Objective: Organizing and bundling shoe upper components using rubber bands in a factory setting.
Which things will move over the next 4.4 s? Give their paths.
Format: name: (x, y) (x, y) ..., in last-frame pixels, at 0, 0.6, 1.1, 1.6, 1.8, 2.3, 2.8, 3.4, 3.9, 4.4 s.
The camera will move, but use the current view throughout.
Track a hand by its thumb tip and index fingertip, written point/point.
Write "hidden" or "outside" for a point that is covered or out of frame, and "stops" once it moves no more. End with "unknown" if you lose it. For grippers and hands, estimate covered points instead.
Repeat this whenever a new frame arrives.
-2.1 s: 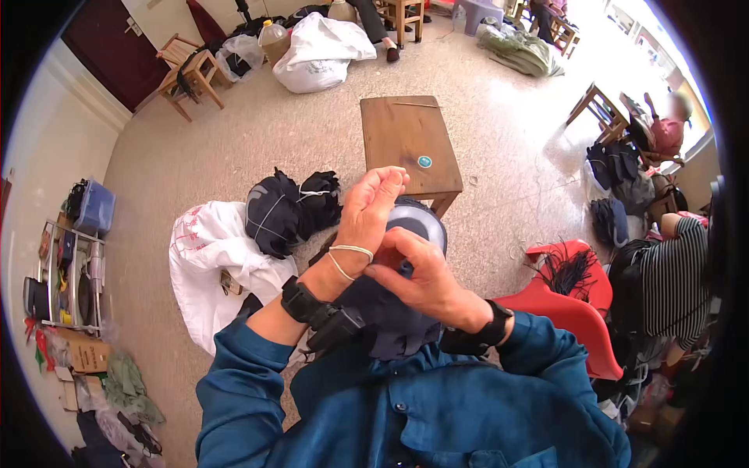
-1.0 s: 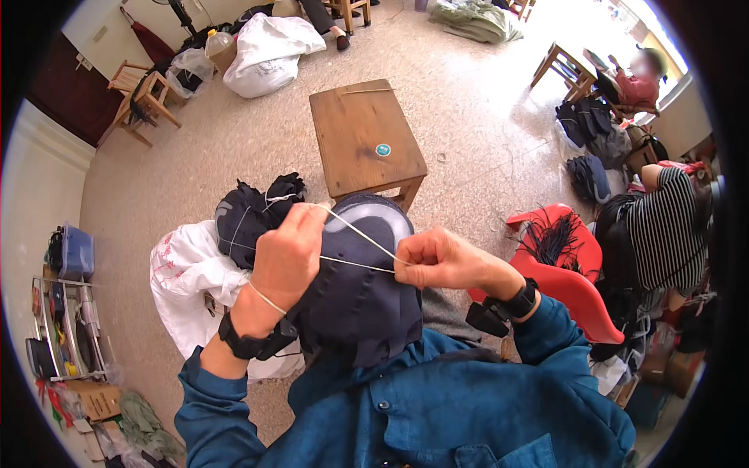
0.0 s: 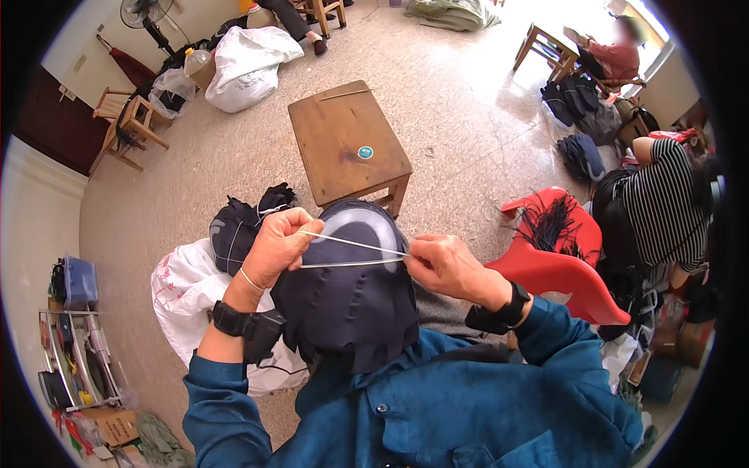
white rubber band: (353, 253) (359, 204) (348, 229) (354, 259) (351, 276) (334, 287) (324, 293) (331, 304) (342, 304) (341, 283)
left hand: (320, 220)/(313, 235) (340, 186)/(340, 214) (323, 220)/(325, 204) (340, 242)/(307, 207) (338, 244)/(306, 216) (299, 228)/(300, 227) (282, 262)/(291, 266) (293, 253)/(299, 257) (293, 252)/(298, 256) (285, 266)/(287, 262)
right hand: (409, 258)/(426, 262) (388, 209)/(391, 227) (388, 223)/(393, 230) (414, 297)/(421, 294) (419, 326)/(410, 325) (401, 337)/(376, 326) (399, 328)/(383, 316) (395, 298)/(390, 291) (332, 247)/(340, 220) (356, 221)/(363, 200)

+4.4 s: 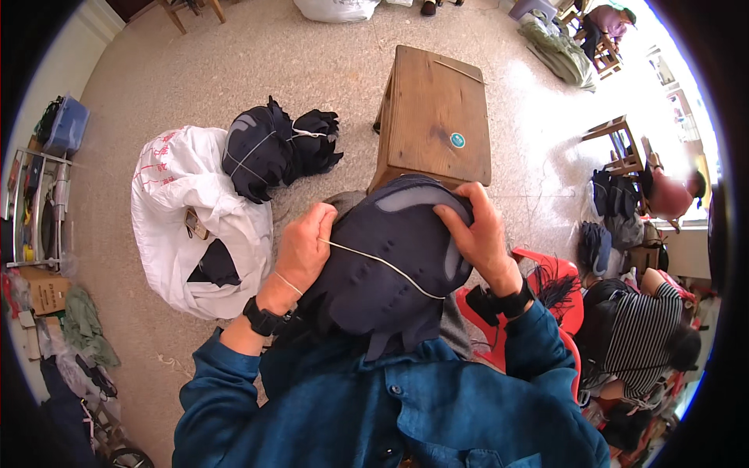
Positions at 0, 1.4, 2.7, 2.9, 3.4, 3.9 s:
navy shoe upper stack: (386, 263) (403, 271) (407, 266) (406, 262) (400, 267) (406, 269)
white rubber band: (384, 262) (417, 284) (400, 231) (418, 250) (404, 271) (402, 277)
left hand: (329, 212)/(331, 208) (391, 303)/(409, 243) (382, 295)/(423, 272) (382, 297)/(417, 265) (377, 310)/(412, 294) (375, 347)/(407, 329)
right hand: (438, 210)/(456, 194) (454, 296)/(455, 280) (446, 238)/(451, 238) (457, 279)/(459, 280) (448, 311)/(439, 308) (461, 312)/(448, 307)

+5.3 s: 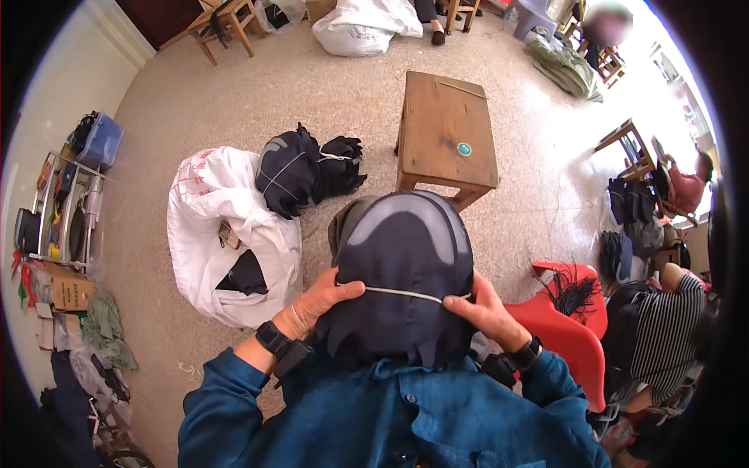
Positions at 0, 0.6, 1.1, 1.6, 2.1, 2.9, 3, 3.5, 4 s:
navy shoe upper stack: (400, 281) (417, 261) (356, 285) (320, 305) (335, 305) (341, 313) (342, 313) (337, 309) (346, 293)
white rubber band: (403, 292) (417, 261) (352, 280) (337, 304) (350, 307) (360, 321) (364, 322) (358, 315) (344, 303)
left hand: (367, 288)/(376, 272) (374, 263)/(386, 239) (314, 270)/(334, 262) (298, 312)/(316, 300) (296, 298)/(312, 283) (289, 308)/(305, 299) (285, 304)/(303, 298) (289, 304)/(305, 296) (285, 302)/(293, 281)
right hand: (445, 299)/(443, 265) (473, 256)/(453, 235) (417, 279)/(397, 267) (382, 314)/(375, 305) (390, 336)/(406, 312) (423, 343)/(427, 332) (427, 342)/(430, 334) (411, 317)/(418, 312) (409, 259)/(402, 246)

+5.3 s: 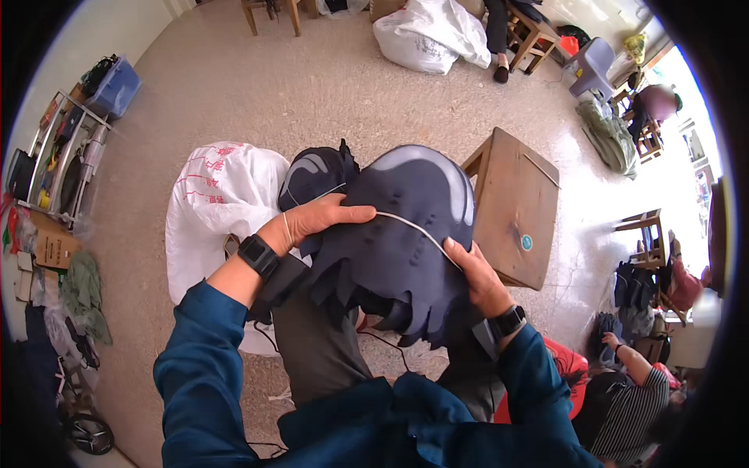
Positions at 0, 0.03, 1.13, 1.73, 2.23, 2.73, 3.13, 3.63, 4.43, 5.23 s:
navy shoe upper stack: (396, 240) (391, 234) (389, 262) (386, 258) (380, 257) (385, 259) (382, 260) (381, 259) (390, 251) (354, 227)
white rubber band: (412, 226) (407, 224) (388, 260) (384, 259) (382, 256) (387, 261) (383, 262) (383, 261) (390, 255) (350, 243)
cross-banded navy shoe upper bundle: (314, 181) (314, 181) (316, 203) (328, 198) (330, 204) (256, 202) (256, 202) (321, 195) (317, 191) (318, 189)
left hand: (376, 217)/(382, 223) (369, 208)/(377, 213) (289, 212)/(279, 209) (309, 191)/(304, 199) (322, 212)/(317, 207) (224, 220)/(232, 215) (217, 219)/(225, 212) (294, 194)/(283, 183) (324, 214)/(314, 181) (322, 216)/(315, 191)
right hand: (446, 246)/(432, 240) (440, 235)/(426, 229) (425, 252)/(420, 247) (422, 250)/(417, 246) (418, 250)/(413, 247) (416, 255)/(413, 252) (410, 256)/(409, 253) (408, 254)/(408, 252) (408, 245)/(415, 241) (373, 221)/(378, 211)

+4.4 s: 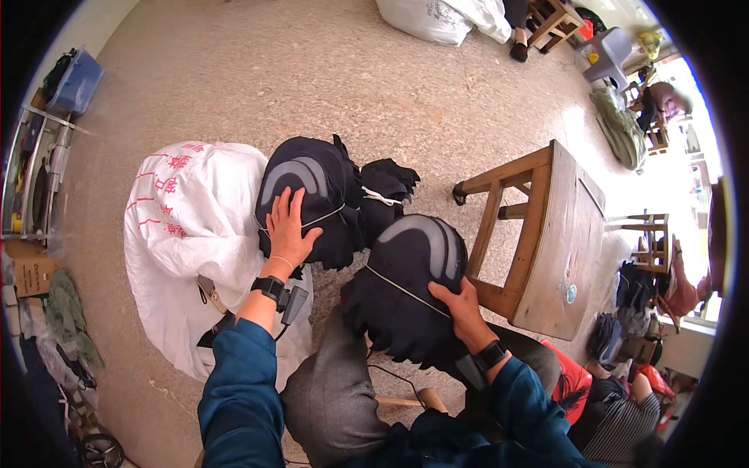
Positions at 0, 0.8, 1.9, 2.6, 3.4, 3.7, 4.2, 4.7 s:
navy shoe upper stack: (407, 287) (364, 268) (421, 261) (411, 260) (412, 259) (437, 229) (412, 226) (423, 224)
white rubber band: (407, 292) (362, 291) (426, 257) (424, 267) (417, 259) (442, 228) (416, 223) (428, 218)
wooden stool with teal sticker: (554, 238) (554, 238) (549, 243) (540, 244) (551, 260) (555, 262) (555, 259) (555, 254)
left hand: (317, 231)/(302, 189) (318, 252)/(305, 209) (395, 273)/(390, 256) (423, 282)/(392, 242) (402, 268)/(391, 255) (422, 233)/(416, 220) (391, 229)/(385, 220) (386, 237)/(379, 213)
right hand: (432, 284)/(437, 271) (394, 269)/(396, 244) (567, 292)/(587, 269) (585, 278)/(569, 274) (592, 293)/(579, 291) (595, 297)/(582, 293) (594, 291)/(580, 288) (592, 287)/(577, 285)

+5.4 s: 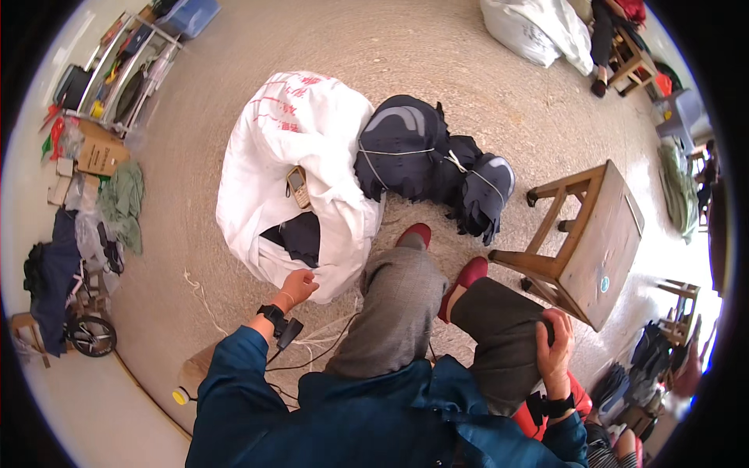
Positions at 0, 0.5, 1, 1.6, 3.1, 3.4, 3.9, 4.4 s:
navy shoe upper stack: (296, 238) (300, 238) (303, 239) (298, 236) (442, 422) (494, 413) (496, 409) (486, 410)
white rubber band: hidden hidden hidden hidden (455, 326) (516, 345) (504, 347) (519, 327)
left hand: (318, 282)/(313, 274) (304, 242)/(292, 238) (295, 221)/(293, 236) (298, 221)/(295, 224) (375, 362)/(416, 304) (476, 364)/(492, 318) (477, 356)/(480, 310) (477, 378)/(496, 316)
right hand: (543, 325)/(548, 313) (548, 311)/(549, 301) (552, 309)/(553, 300) (553, 307)/(554, 298) (513, 400)/(503, 345) (508, 404)/(517, 367) (520, 364)/(530, 358) (544, 334)/(549, 334)

